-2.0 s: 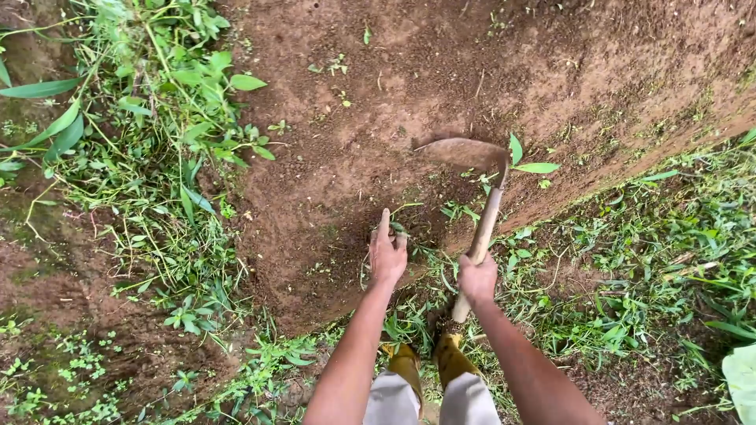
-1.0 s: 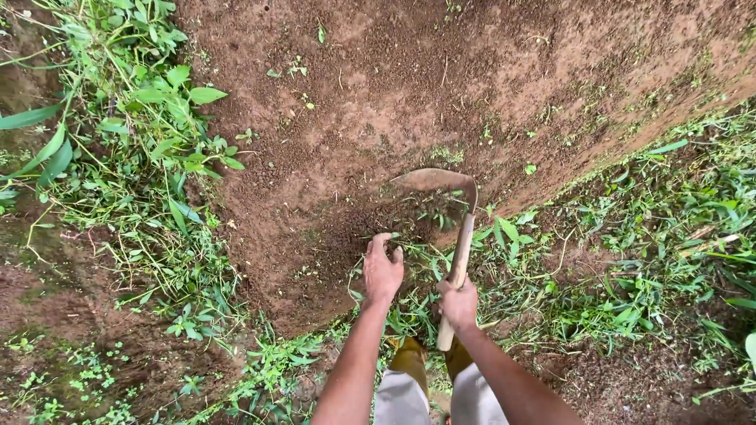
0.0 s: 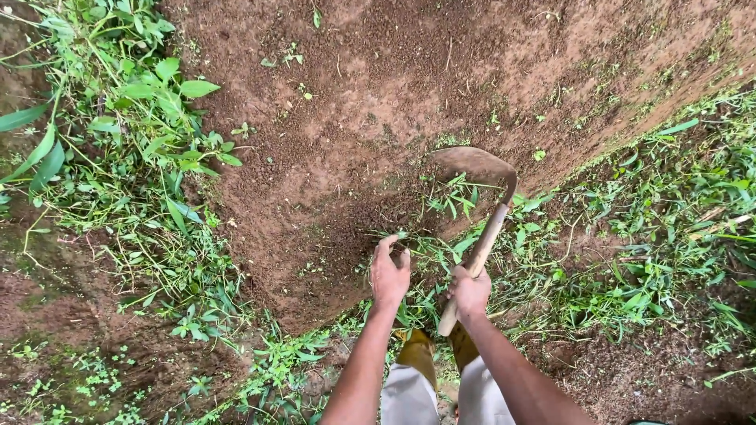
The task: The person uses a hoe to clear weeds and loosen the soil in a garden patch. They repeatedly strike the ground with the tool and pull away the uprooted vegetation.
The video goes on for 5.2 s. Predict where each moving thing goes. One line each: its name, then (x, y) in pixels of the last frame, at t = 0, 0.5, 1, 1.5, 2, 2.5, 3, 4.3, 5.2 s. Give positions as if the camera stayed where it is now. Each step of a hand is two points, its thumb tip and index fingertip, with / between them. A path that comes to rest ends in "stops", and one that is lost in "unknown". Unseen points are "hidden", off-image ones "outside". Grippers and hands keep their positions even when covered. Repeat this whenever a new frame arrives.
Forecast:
short hoe with wooden handle: (500, 213) (480, 220) (476, 220) (510, 201) (471, 219) (454, 239) (465, 238) (460, 218) (472, 215)
left hand: (406, 255)/(399, 239) (408, 257)/(399, 241) (406, 261)/(403, 241) (403, 264)/(396, 249) (402, 264)/(395, 248) (401, 268)/(395, 253) (398, 275)/(392, 257) (396, 281)/(393, 276) (397, 287)/(393, 281)
right hand: (452, 272)/(459, 272) (443, 284)/(448, 279) (440, 286)/(443, 281) (455, 262)/(460, 254) (436, 286)/(439, 279) (428, 306)/(428, 304) (442, 305)/(440, 302) (453, 288)/(452, 288) (453, 285)/(453, 283)

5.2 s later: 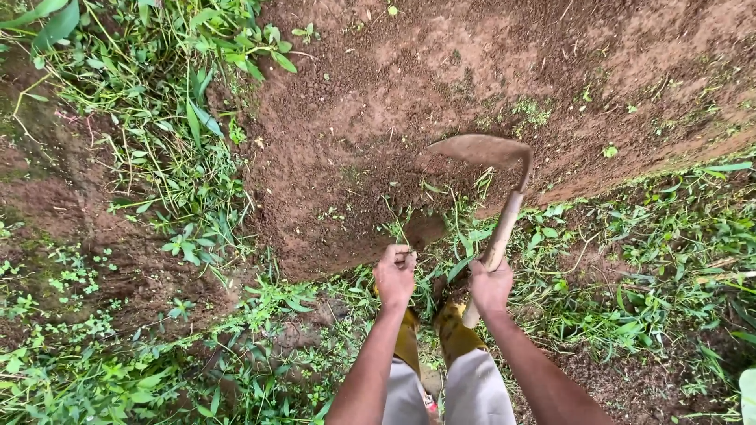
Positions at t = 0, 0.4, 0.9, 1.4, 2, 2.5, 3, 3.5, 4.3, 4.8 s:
short hoe with wooden handle: (514, 201) (489, 208) (485, 208) (475, 198) (486, 176) (455, 201) (458, 213) (468, 191) (459, 197) (479, 187)
left hand: (413, 257)/(410, 250) (414, 256)/(413, 250) (416, 258)/(415, 252) (416, 258)/(416, 252) (416, 256)/(414, 251) (417, 260)/(418, 255) (401, 209)/(407, 219) (401, 230)/(400, 230) (399, 232)/(396, 232) (405, 236)/(404, 234)
right hand: (472, 268)/(475, 266) (467, 280)/(470, 278) (470, 277)/(472, 276) (466, 266)/(468, 261) (465, 254)/(466, 249) (465, 269)/(468, 258) (455, 280)/(458, 272) (458, 254)/(462, 255) (460, 270)/(467, 261) (467, 260)/(470, 256)

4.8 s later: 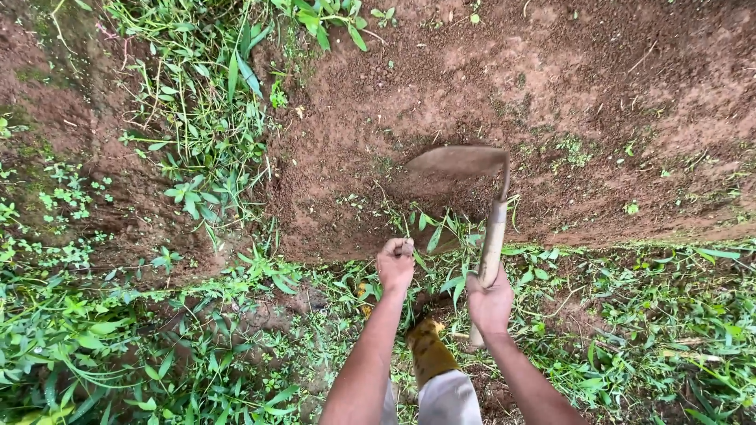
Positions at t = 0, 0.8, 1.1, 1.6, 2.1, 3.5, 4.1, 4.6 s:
short hoe with wooden handle: (499, 210) (466, 220) (497, 212) (494, 209) (467, 225) (460, 186) (435, 206) (423, 209)
left hand: (407, 242)/(406, 239) (403, 243)/(405, 241) (405, 245)/(407, 245) (408, 247)/(409, 245) (394, 264)/(391, 265) (399, 252)/(399, 251) (395, 251)/(397, 252) (397, 258)/(403, 256)
right hand: (469, 278)/(473, 274) (464, 293)/(467, 289) (467, 282)/(472, 276) (476, 279)/(476, 270) (472, 295)/(477, 281) (445, 260)/(450, 252) (449, 272)/(455, 257) (442, 266)/(450, 247)

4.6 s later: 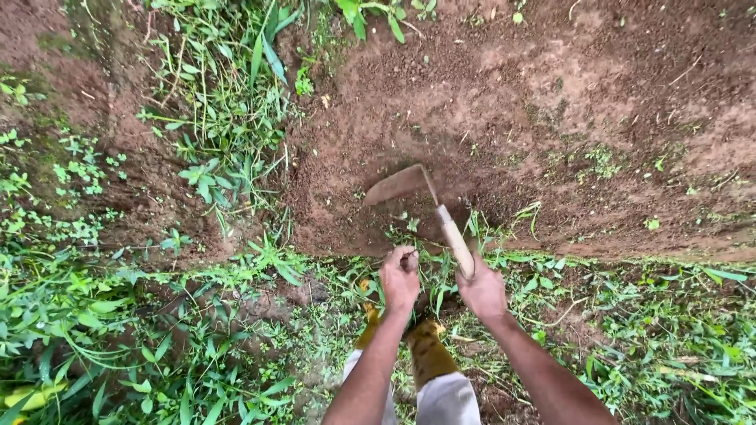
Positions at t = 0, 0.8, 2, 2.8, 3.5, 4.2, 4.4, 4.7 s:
short hoe with wooden handle: (444, 214) (461, 209) (469, 220) (470, 223) (501, 230) (540, 232) (535, 236) (556, 239)
left hand: (412, 260)/(419, 258) (422, 255)/(424, 254) (422, 261)/(425, 257) (432, 262)/(435, 257) (445, 258)/(448, 253) (448, 257)/(449, 250) (452, 260)/(454, 252) (465, 259)/(469, 250)
right hand: (459, 272)/(468, 254) (452, 274)/(461, 261) (472, 286)/(476, 273) (481, 287)/(490, 272) (494, 296)/(501, 282) (511, 292)/(514, 287) stops

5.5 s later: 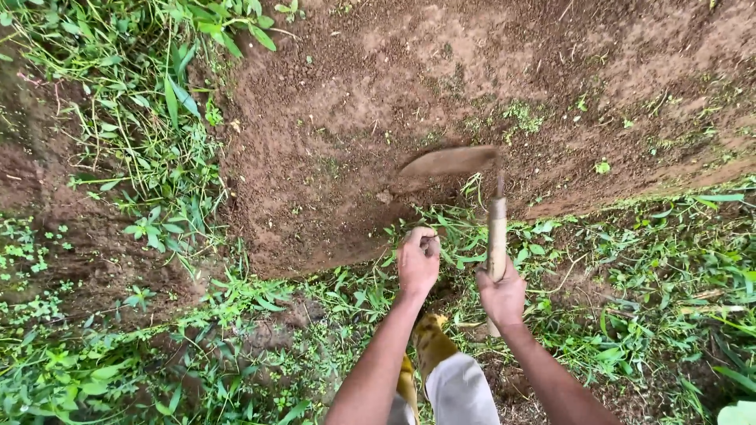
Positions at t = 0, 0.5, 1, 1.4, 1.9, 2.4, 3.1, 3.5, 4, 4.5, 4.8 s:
short hoe with wooden handle: (497, 208) (517, 206) (518, 208) (522, 211) (514, 214) (535, 214) (559, 217) (570, 217) (535, 222) (541, 222) (494, 237)
left hand: (433, 246)/(435, 236) (433, 243)/(437, 235) (432, 245)/(434, 237) (434, 243)/(437, 235) (452, 242)/(455, 234) (468, 238)/(472, 230) (473, 239)/(475, 231) (472, 238)/(476, 229) (468, 240)/(470, 230) (461, 239)/(464, 230) (455, 241)/(459, 231)
right hand: (480, 273)/(483, 266) (486, 271)/(491, 267) (495, 269)/(496, 266) (500, 274)/(500, 269) (500, 277)/(504, 273) (520, 271)/(521, 271) (527, 266)/(529, 267) (526, 272)/(528, 270) (512, 284)/(513, 284) (504, 281)/(506, 282) (485, 302)/(485, 300)

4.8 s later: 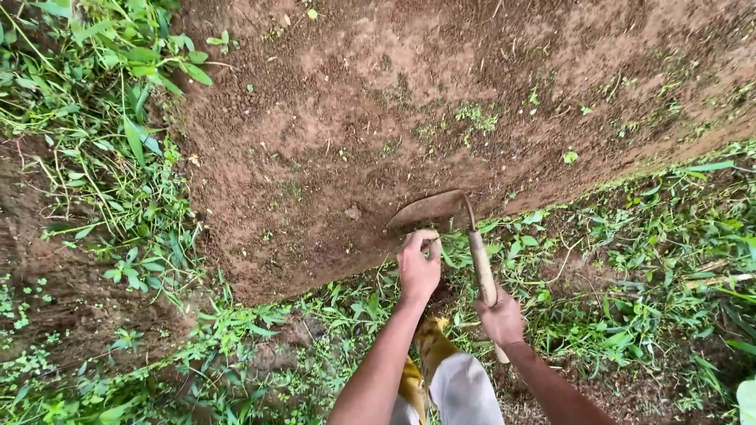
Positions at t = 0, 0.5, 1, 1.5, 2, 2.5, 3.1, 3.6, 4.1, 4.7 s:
short hoe with wooden handle: (475, 238) (475, 235) (435, 255) (428, 283) (456, 304) (445, 273) (390, 265) (385, 275) (361, 281) (295, 317)
left hand: (434, 247)/(437, 237) (415, 255)/(416, 245) (391, 265)/(394, 256) (371, 306)/(375, 299) (348, 353)/(350, 356) (318, 414)/(325, 408) outside outside outside outside
right hand: (473, 306)/(473, 304) (461, 304)/(462, 304) (439, 323)/(446, 312) (432, 366)/(438, 353) (456, 388)/(469, 378) (469, 349)/(475, 338) (446, 329)/(449, 306) (443, 324)/(447, 307) (404, 335)/(421, 314) (340, 370)/(358, 355)

